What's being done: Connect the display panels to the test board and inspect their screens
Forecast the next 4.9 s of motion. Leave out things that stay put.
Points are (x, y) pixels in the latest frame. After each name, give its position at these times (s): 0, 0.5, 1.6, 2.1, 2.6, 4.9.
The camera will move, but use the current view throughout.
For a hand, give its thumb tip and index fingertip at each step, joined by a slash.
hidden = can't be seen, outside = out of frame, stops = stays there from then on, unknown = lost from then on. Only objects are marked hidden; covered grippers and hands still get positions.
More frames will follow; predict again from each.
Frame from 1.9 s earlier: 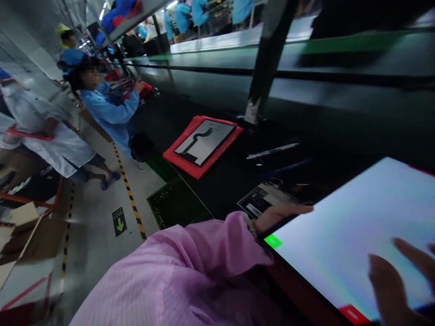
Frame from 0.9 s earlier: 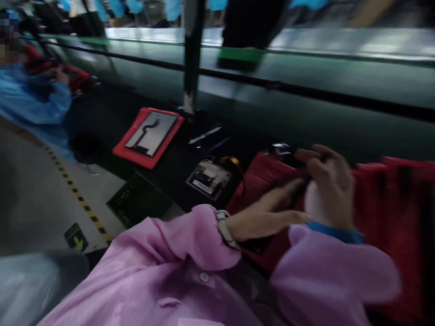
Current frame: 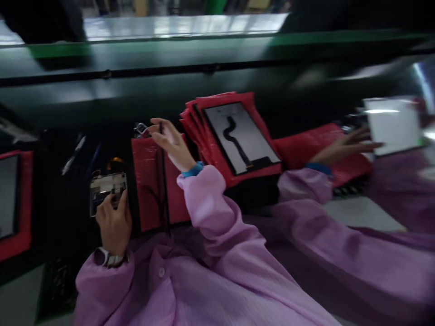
display panel with black ribbon cable: (162, 186) (183, 173) (162, 167) (161, 170) (160, 168) (149, 176)
left hand: (125, 205)/(125, 191) (144, 206)/(146, 190) (147, 210)/(150, 191) unknown
right hand: (151, 133)/(151, 122) (187, 138)/(190, 136) (172, 139)/(175, 144) (172, 139)/(173, 142) (172, 139)/(173, 140) (149, 123)/(156, 109)

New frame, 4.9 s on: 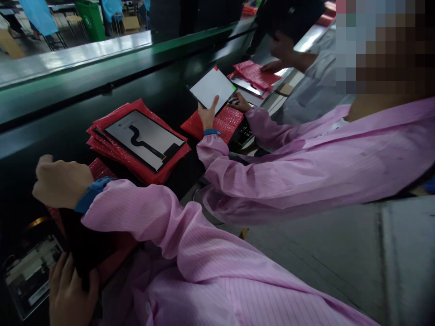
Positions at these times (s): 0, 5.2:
display panel with black ribbon cable: (76, 234) (98, 224)
right hand: (39, 184)/(49, 165) (69, 177)/(69, 167)

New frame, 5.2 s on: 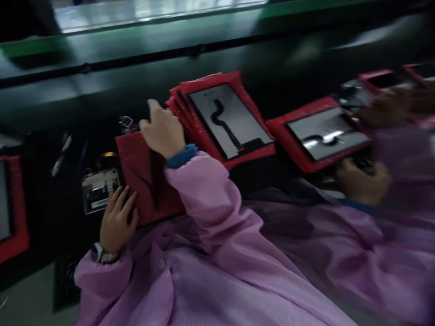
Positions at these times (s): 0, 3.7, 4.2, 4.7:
display panel with black ribbon cable: (151, 174) hidden (123, 167) (125, 166)
right hand: (146, 122)/(146, 112) (110, 199)/(106, 153) (113, 176)/(104, 167) (155, 150)/(150, 136)

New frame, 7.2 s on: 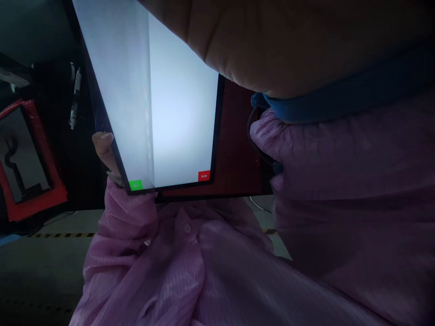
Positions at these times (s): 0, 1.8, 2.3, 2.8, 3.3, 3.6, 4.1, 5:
display panel with black ribbon cable: (158, 91) (155, 91) (151, 103) (183, 128) (196, 132) (193, 134) (208, 139) (198, 129)
left hand: (95, 127)/(109, 105) (90, 124)/(128, 102) (91, 121)/(131, 103) unknown

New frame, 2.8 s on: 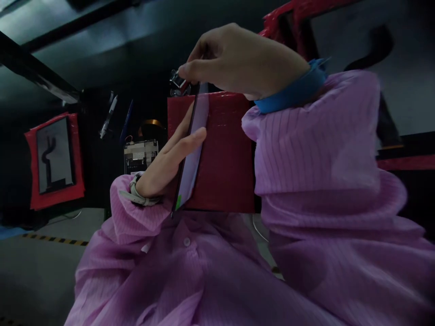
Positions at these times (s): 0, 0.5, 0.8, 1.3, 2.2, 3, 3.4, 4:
display panel with black ribbon cable: (193, 145) (202, 149) (200, 150) (211, 156) (205, 148) (201, 147) stops
right hand: (179, 70)/(185, 75) (194, 76)/(202, 81) (193, 77)/(202, 81) (219, 76)/(228, 45) (211, 99)/(217, 90) (160, 142)/(167, 149) (168, 148)/(168, 151) (166, 133)/(171, 144)

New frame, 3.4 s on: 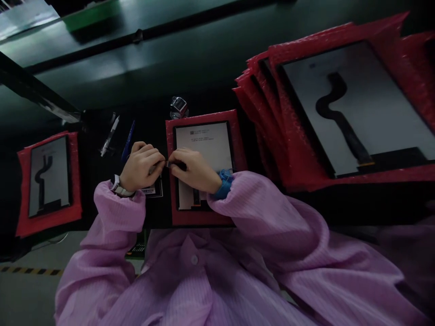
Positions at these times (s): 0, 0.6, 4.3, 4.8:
display panel on red bubble-wrap sleeve: (350, 107) (350, 107) (350, 107) (338, 107)
left hand: (163, 162)/(162, 166) (149, 148)/(150, 149) unknown
right hand: (172, 166)/(173, 169) (171, 152)/(175, 162) (190, 137)/(200, 111) (295, 168)/(312, 160)

